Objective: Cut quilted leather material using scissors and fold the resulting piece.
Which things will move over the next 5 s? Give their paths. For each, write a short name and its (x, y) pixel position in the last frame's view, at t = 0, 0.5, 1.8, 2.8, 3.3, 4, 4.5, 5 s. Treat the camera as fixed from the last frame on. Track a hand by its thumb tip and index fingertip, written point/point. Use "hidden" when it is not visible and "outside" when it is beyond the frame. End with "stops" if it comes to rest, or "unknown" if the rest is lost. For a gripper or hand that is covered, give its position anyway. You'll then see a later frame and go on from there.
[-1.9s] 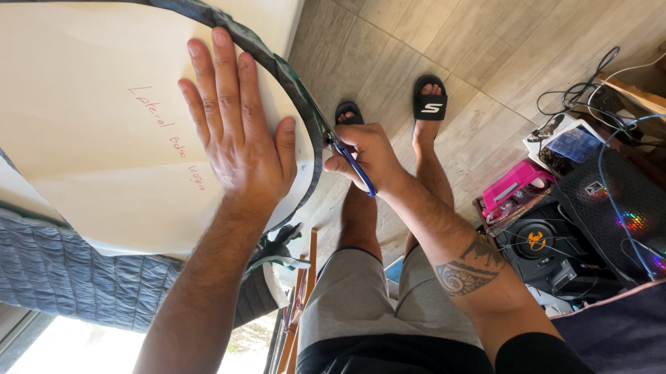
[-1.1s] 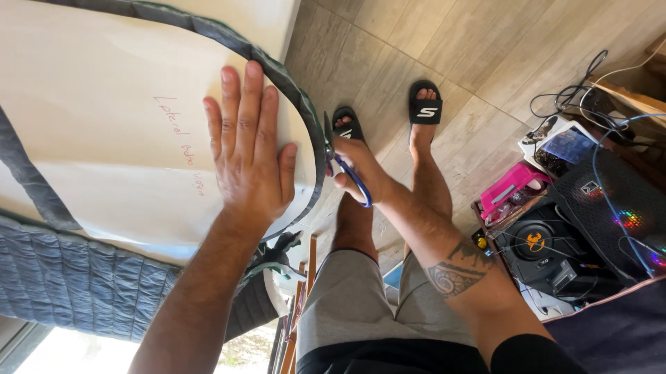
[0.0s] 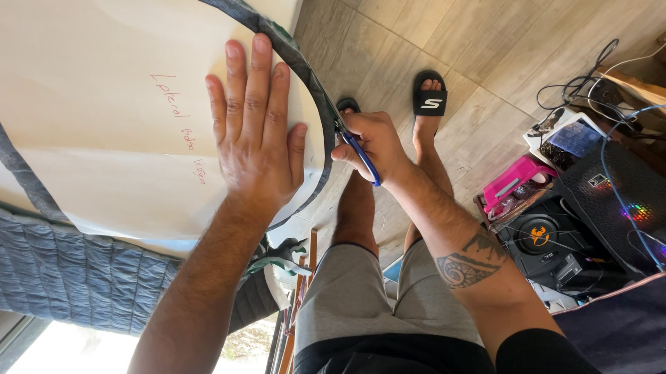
blue-handled scissors: (347, 137) (383, 122) outside outside stops
cream paper pattern template: (161, 119) (130, 126) (25, 150) outside (12, 149) (21, 144) stops
grey and green quilted fabric piece: (300, 71) outside outside outside outside outside outside outside
left hand: (300, 126)/(284, 65) (296, 132)/(278, 70) (134, 236)/(86, 215) (35, 68)/outside (45, 71)/outside (64, 67)/outside (59, 64)/outside (53, 69)/outside
right hand: (337, 154)/(351, 145) (385, 147)/(359, 109) outside outside outside outside outside outside

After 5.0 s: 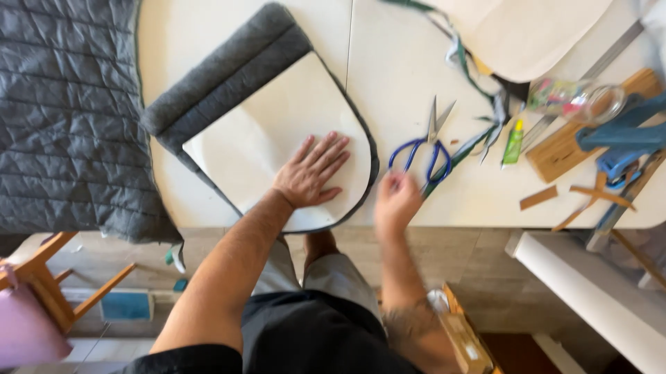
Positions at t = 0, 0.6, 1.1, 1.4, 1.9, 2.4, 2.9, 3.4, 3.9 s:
cream paper pattern template: (281, 143) (277, 113) (276, 112) (278, 116) (283, 115) (301, 101) (304, 97) (305, 103) (302, 110)
grey and green quilted fabric piece: (234, 83) (184, 95) (183, 88) (187, 79) (183, 96) (182, 101) (203, 87) (199, 83) (193, 78)
left hand: (344, 190)/(351, 152) (348, 137)/(333, 95) (346, 132)/(331, 92) (348, 136)/(333, 94) (343, 140)/(324, 94) (211, 246)/(182, 220) (297, 195)/(296, 196) (295, 192)/(296, 195) (351, 183)/(345, 177)
right hand: (391, 174)/(389, 177) (348, 178)/(349, 178) (349, 177)/(346, 181) (373, 179)/(371, 184) (356, 162)/(369, 160) (380, 160)/(389, 160) (323, 189)/(319, 182) (322, 187)/(324, 179) (350, 167)/(343, 167)

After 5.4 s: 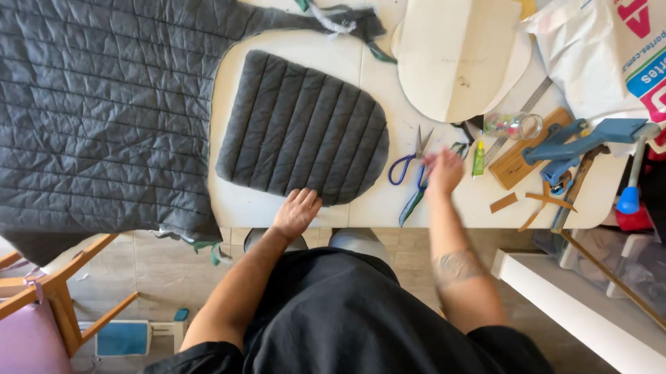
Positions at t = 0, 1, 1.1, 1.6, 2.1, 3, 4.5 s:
grey and green quilted fabric piece: (302, 130) (312, 166) (338, 189) (298, 140) (305, 147) (311, 156) (312, 151)
left hand: (316, 211)/(319, 201) (239, 219)/(240, 219) (250, 242)/(253, 237) (255, 218)/(253, 215) (253, 220)/(252, 216) (295, 123)/(280, 83) (258, 220)/(243, 223)
right hand: (441, 147)/(431, 156) (360, 211)/(363, 214) (377, 202)/(381, 204) (279, 249)/(277, 228) (324, 252)/(335, 216) (319, 137)/(341, 101) (399, 167)/(422, 153)

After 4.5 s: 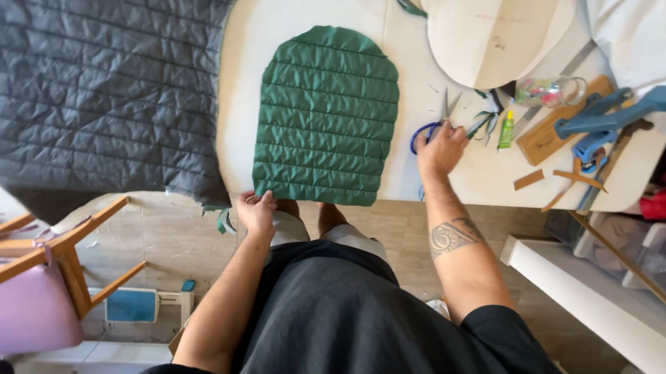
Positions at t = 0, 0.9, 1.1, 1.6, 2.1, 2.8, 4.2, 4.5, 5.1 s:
blue-handled scissors: (438, 125) (455, 142) (446, 176) (419, 230) (419, 247) (363, 277) (376, 258) (376, 258) (382, 254)
grey and green quilted fabric piece: (327, 119) (323, 117) (325, 103) (335, 102) (334, 116) (339, 145) (336, 178) (337, 181) (332, 181)
left hand: (269, 189)/(253, 191) (264, 180)/(255, 187) (253, 154)/(242, 156) (347, 165)/(370, 122) (349, 179)/(354, 178) (319, 265)/(328, 246) (328, 235)/(328, 230) (328, 236)/(327, 229) (321, 235)/(321, 228)
right hand: (421, 137)/(447, 121) (441, 139)/(460, 128) (425, 174)/(431, 167) (403, 229)/(411, 223) (399, 241)/(405, 236) (348, 265)/(352, 261) (352, 241)/(341, 253) (351, 241)/(342, 254) (356, 236)/(347, 246)

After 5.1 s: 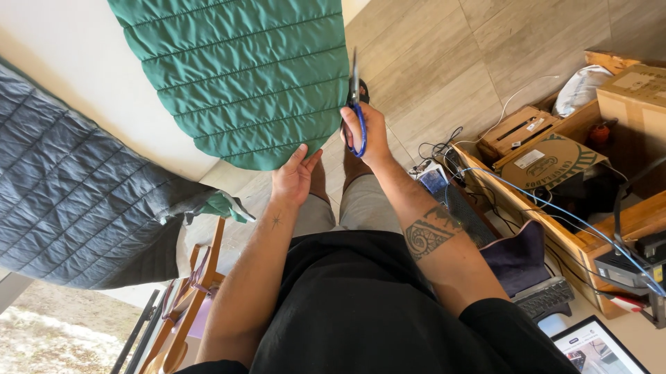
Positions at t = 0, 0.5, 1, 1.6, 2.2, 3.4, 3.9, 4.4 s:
blue-handled scissors: (356, 109) (405, 139) (268, 9) (362, 123) (300, 26) outside stops
grey and green quilted fabric piece: (248, 73) (248, 37) (215, 41) (154, 27) (155, 3) outside outside outside
left hand: (303, 143)/(295, 137) (284, 153)/(280, 150) (218, 159)/(218, 156) (162, 133)/(172, 134) (187, 127)/(145, 115) (80, 78)/(64, 82) outside (235, 129)/(191, 88)
right hand: (342, 108)/(345, 129) (396, 130)/(394, 134) (292, 21)/outside (349, 125)/(354, 99) (309, 40)/outside outside unknown

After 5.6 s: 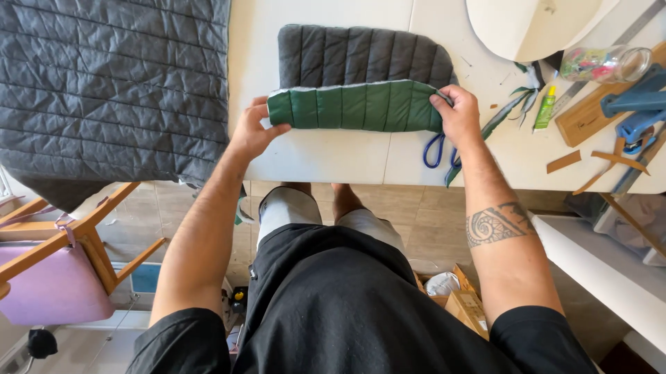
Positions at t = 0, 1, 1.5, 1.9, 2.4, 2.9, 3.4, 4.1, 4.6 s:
grey and green quilted fabric piece: (362, 85) (349, 82) (346, 88) (345, 87) (347, 96) (350, 100) (345, 100) (350, 100) (351, 98)
left hand: (291, 128)/(283, 115) (272, 100)/(261, 109) (270, 92)/(261, 103) (267, 83)/(258, 95) (270, 101)/(264, 110) (274, 93)/(265, 106) (270, 93)/(260, 101) (364, 118)/(360, 80) (363, 122)/(360, 84)
right hand: (432, 96)/(433, 99) (429, 82)/(440, 86) (430, 82)/(442, 100) (433, 85)/(439, 103) (437, 106)/(439, 126) (439, 108)/(439, 127) (433, 105)/(435, 122) (432, 104)/(435, 121) (441, 101)/(442, 113)

